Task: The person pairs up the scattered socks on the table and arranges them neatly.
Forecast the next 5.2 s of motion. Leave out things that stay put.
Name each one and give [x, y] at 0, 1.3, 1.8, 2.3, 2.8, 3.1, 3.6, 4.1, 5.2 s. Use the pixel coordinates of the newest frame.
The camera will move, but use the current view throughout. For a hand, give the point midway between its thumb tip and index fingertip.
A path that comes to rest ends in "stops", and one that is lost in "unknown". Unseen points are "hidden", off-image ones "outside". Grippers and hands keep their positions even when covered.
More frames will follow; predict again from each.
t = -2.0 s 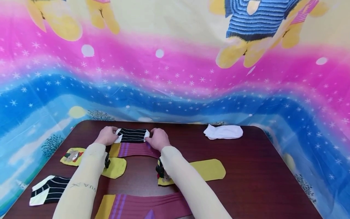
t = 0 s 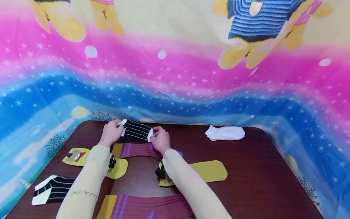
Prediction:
black striped ankle sock: [136, 131] [157, 124] [168, 125] [179, 127] [186, 130] [188, 132] [195, 133] [203, 135] [220, 138]
left hand: [123, 125] [142, 122] [153, 124] [165, 127] [171, 129] [173, 130] [179, 133] [186, 135] [201, 141]
right hand: [153, 133] [174, 123] [186, 121] [199, 123] [205, 126] [206, 127] [215, 128] [223, 129] [241, 131]

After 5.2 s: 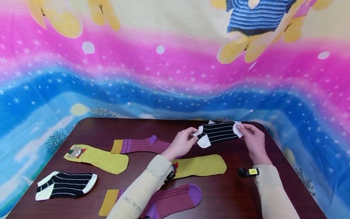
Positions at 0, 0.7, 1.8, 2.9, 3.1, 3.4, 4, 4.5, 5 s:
black striped ankle sock: [219, 132] [227, 133] [232, 141] [230, 143] [230, 144] [230, 144] [230, 145] stops
left hand: [200, 135] [208, 136] [215, 141] [216, 151] [217, 151] [217, 150] [214, 142] [209, 135] [200, 127]
right hand: [240, 125] [249, 126] [251, 136] [251, 146] [251, 146] [251, 146] [251, 140] [245, 135] [239, 128]

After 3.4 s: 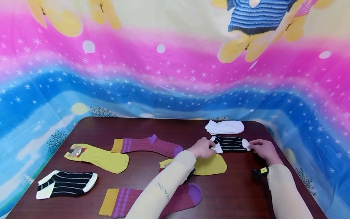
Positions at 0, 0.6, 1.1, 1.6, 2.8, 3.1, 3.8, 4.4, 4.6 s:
left hand: [218, 149] [215, 141] [209, 135] [201, 127] [169, 119] unknown
right hand: [252, 146] [252, 140] [246, 134] [239, 128] unknown

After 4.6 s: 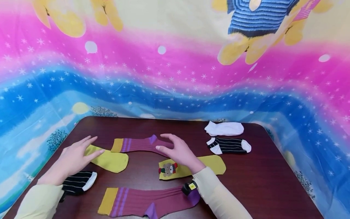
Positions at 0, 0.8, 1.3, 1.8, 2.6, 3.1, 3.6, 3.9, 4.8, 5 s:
black striped ankle sock: [75, 182] [75, 182] [81, 181] [88, 179] [92, 178] [96, 172] [97, 167] [101, 163] [116, 147] [119, 145]
left hand: [101, 145] [69, 167] unknown
right hand: [160, 141] [125, 152] [109, 169] [107, 176] [109, 183] [110, 181] [112, 178] [115, 174] [132, 154] [136, 152]

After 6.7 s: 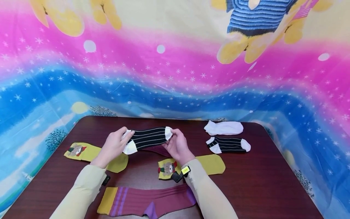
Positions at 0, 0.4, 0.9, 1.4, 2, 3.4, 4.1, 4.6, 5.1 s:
black striped ankle sock: [148, 138] [147, 144] [151, 138] [160, 135] [177, 135] [212, 136] [223, 137] [229, 137] [231, 142]
left hand: [131, 136] [137, 136] [142, 132] [147, 128] [163, 130] [194, 137] [207, 137] [214, 135] [218, 141]
right hand: [168, 130] [172, 130] [164, 146] [179, 143] [198, 133] [234, 131] [244, 130] [252, 129] [252, 137]

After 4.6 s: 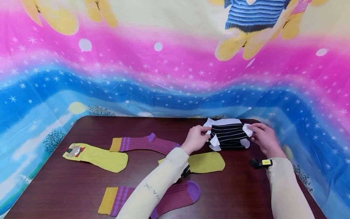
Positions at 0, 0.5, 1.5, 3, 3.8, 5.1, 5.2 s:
left hand: [213, 133] [217, 138] [215, 141] [209, 136] [193, 126] [176, 157] [175, 160]
right hand: [251, 126] [251, 133] [249, 136] [249, 133] [245, 125] [223, 139] [222, 141]

